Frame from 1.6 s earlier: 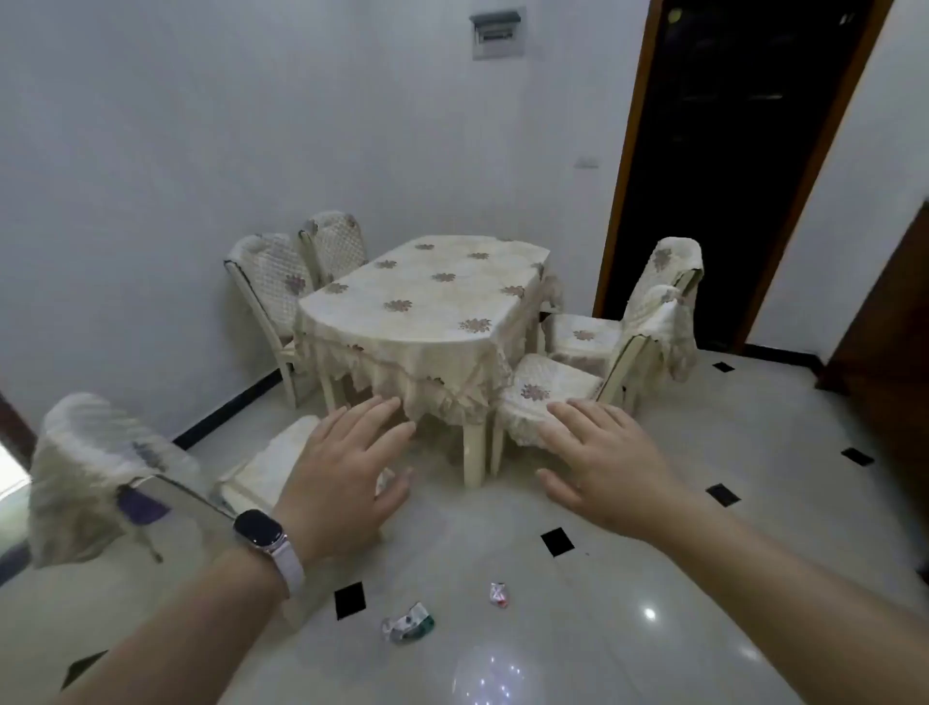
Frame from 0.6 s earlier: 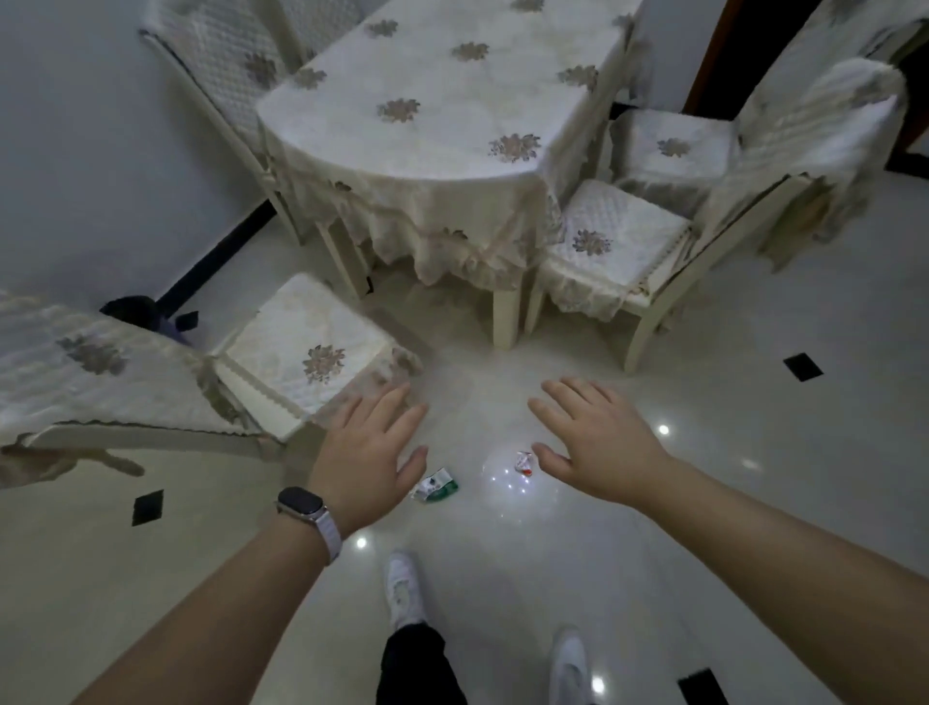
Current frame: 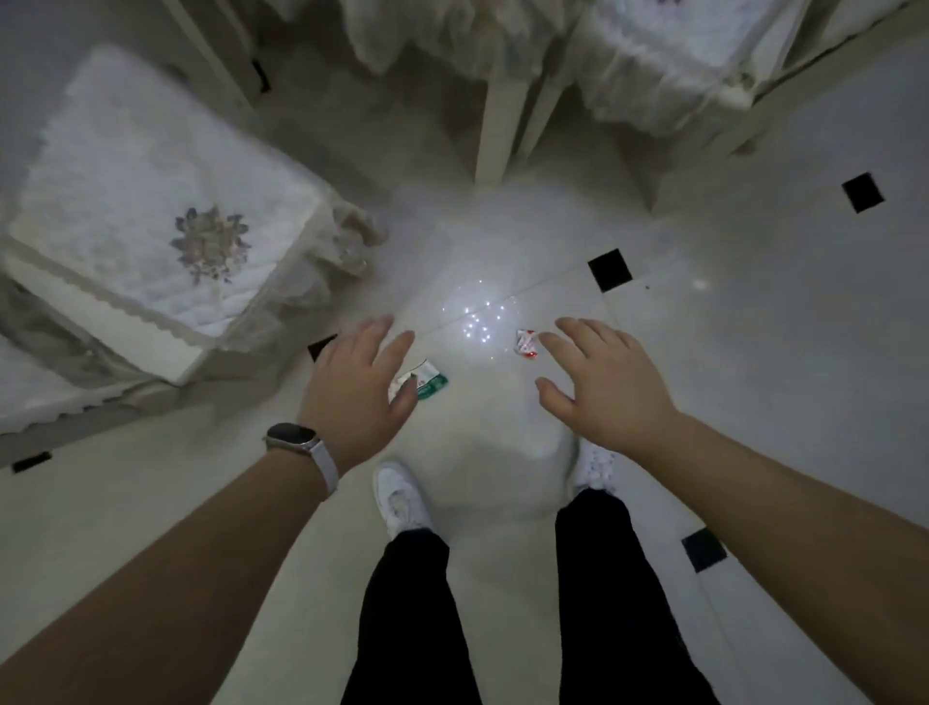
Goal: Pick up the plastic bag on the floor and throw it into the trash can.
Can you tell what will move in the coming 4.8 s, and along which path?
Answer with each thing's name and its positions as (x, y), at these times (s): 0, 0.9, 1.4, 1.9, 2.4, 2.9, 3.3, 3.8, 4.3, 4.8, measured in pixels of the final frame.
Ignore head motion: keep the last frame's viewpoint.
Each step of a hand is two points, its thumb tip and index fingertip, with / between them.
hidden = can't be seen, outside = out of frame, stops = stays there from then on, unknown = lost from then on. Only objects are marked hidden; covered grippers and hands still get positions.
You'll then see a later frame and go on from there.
green and white plastic wrapper: (424, 381) (427, 374) (436, 398) (431, 400) (436, 401) (403, 370) (354, 428) outside outside outside
small red and white plastic wrapper: (525, 343) (525, 344) (522, 350) (505, 357) (498, 363) (474, 315) (444, 304) (2, 567) outside hidden
left hand: (409, 379)/(402, 339) (441, 377)/(413, 360) (437, 375)/(426, 373) (434, 409)/(423, 393) (433, 377)/(428, 379) (387, 330)/(383, 337) (299, 356)/(297, 370) outside outside unknown
right hand: (544, 379)/(550, 342) (524, 358)/(528, 331) (520, 353)/(524, 352) (503, 361)/(509, 362) (494, 367)/(496, 366) (471, 323)/(469, 325) (443, 322)/(453, 321) outside/(22, 611) outside unknown

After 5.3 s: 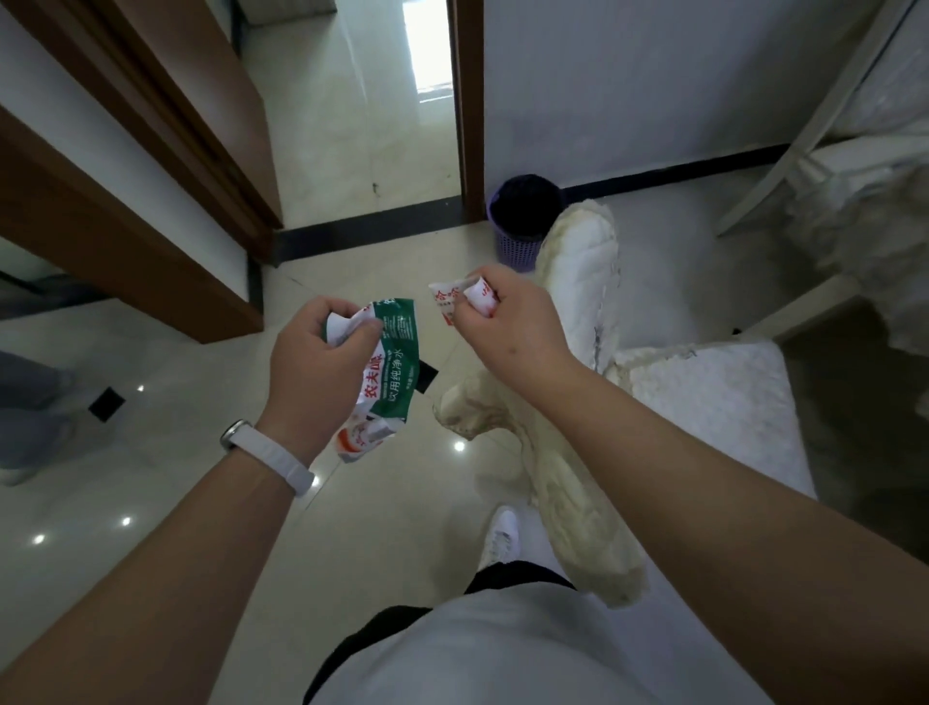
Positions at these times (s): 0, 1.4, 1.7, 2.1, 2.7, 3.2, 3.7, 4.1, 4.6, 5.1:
green and white plastic wrapper: (382, 374) (396, 122) (462, 85) (505, 71) (519, 108) (519, 182) (523, 226) (525, 235) stops
small red and white plastic wrapper: (464, 297) (482, 62) (558, 24) (593, 21) (567, 63) (554, 157) (538, 208) (545, 183) hidden hidden
left hand: (373, 318)/(364, 321) (391, 25)/(386, 28) outside outside (542, 33)/(536, 38) (540, 133)/(533, 136) (533, 190)/(530, 188) (527, 178)/(535, 175) (551, 88)/(566, 87) (573, 2)/(598, 2)
right hand: (458, 299)/(462, 305) (478, 62)/(481, 70) (555, 25)/(557, 31) (588, 22)/(589, 30) (566, 68)/(565, 76) (552, 164)/(552, 167) (535, 210)/(544, 212) (536, 190)/(546, 198) (562, 96)/(572, 118) (571, 19)/(594, 45)

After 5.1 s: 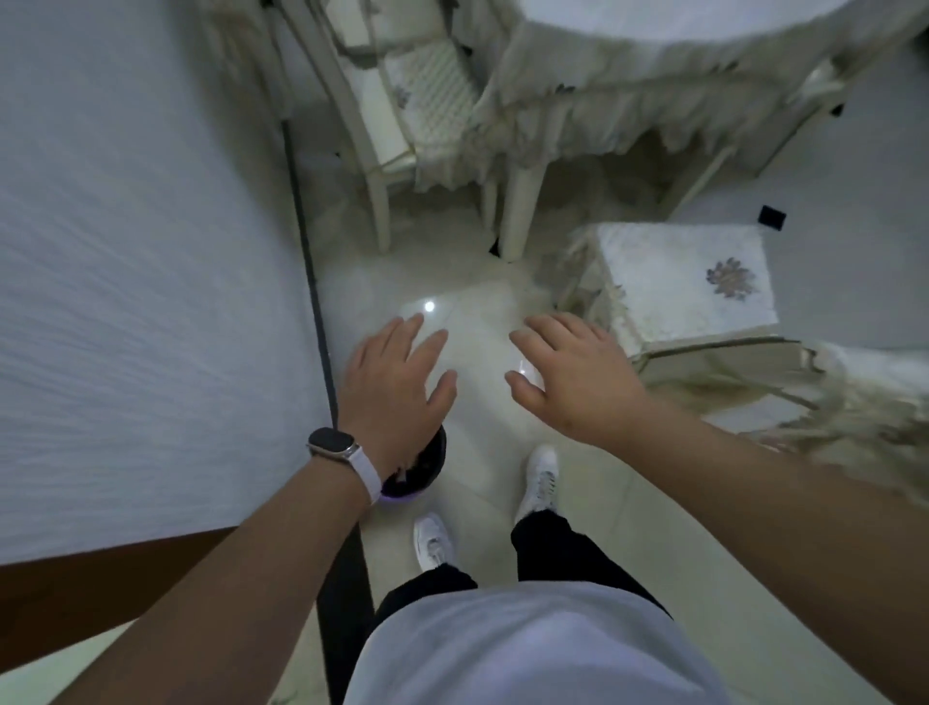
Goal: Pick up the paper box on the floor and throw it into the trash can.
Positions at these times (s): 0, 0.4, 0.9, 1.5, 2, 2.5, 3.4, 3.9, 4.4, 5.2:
left hand: (447, 371)/(437, 335) (661, 378)/(650, 332) outside outside outside outside outside outside outside outside
right hand: (514, 375)/(525, 346) (771, 396)/(772, 351) outside outside outside outside outside outside outside outside

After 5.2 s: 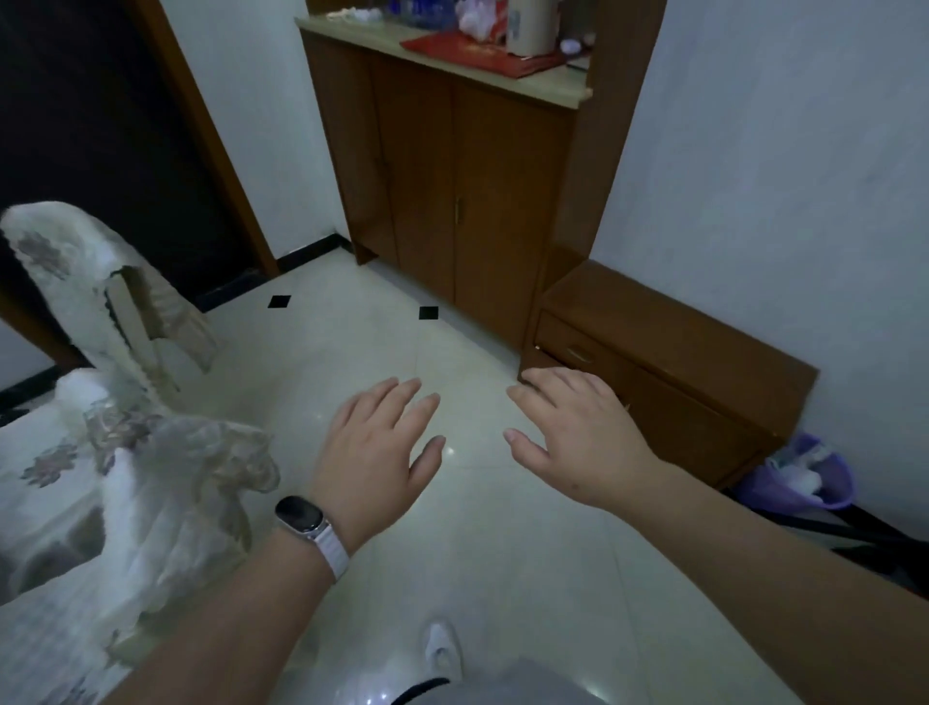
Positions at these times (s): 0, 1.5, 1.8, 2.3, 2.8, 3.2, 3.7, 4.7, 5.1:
left hand: (433, 438)/(425, 403) (345, 174)/(333, 172) (287, 153)/(277, 151) (227, 135)/(218, 135) (188, 105)/(173, 107) (148, 106)/(133, 111) (37, 104)/(23, 109) outside outside
right hand: (515, 430)/(523, 401) (383, 160)/(381, 160) (322, 140)/(322, 140) (257, 117)/(257, 117) (216, 94)/(212, 99) (168, 93)/(162, 102) (64, 88)/(58, 91) outside outside

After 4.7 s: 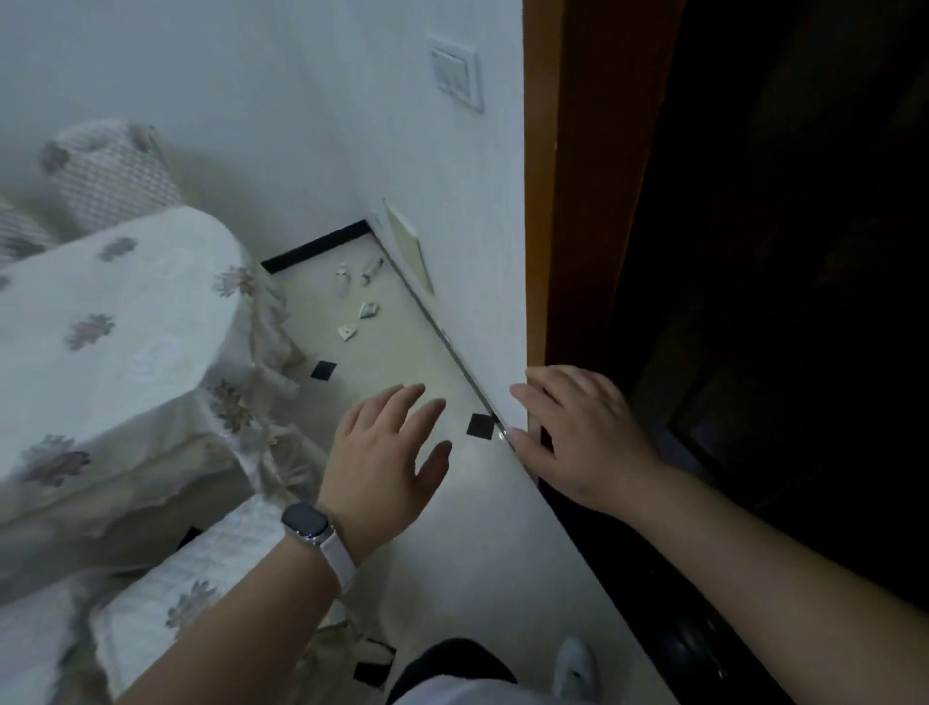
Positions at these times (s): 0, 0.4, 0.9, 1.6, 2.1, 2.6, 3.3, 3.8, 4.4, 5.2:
crushed paper cup with flower print: (347, 331) (347, 331) (347, 331) (347, 331) (347, 331) (347, 331) (347, 331) (347, 331) (350, 329) (339, 301)
flattened paper cup with gray stripe: (369, 310) (369, 310) (369, 310) (369, 310) (369, 310) (369, 310) (369, 310) (369, 310) (367, 311) (351, 287)
left hand: (442, 445)/(431, 407) (357, 380)/(347, 356) (260, 292)/(254, 275) (245, 231)/(243, 227) (253, 186)/(249, 183) (260, 182)/(259, 181) (311, 242)/(308, 245) (340, 306)/(336, 306) (352, 325)/(345, 321) (334, 298)/(334, 300)
right hand: (516, 429)/(522, 398) (432, 357)/(444, 341) (324, 259)/(341, 244) (287, 223)/(296, 217) (280, 179)/(287, 177) (280, 175)/(289, 176) (327, 228)/(332, 229) (361, 288)/(361, 285) (364, 311)/(365, 302) (349, 284)/(351, 283)

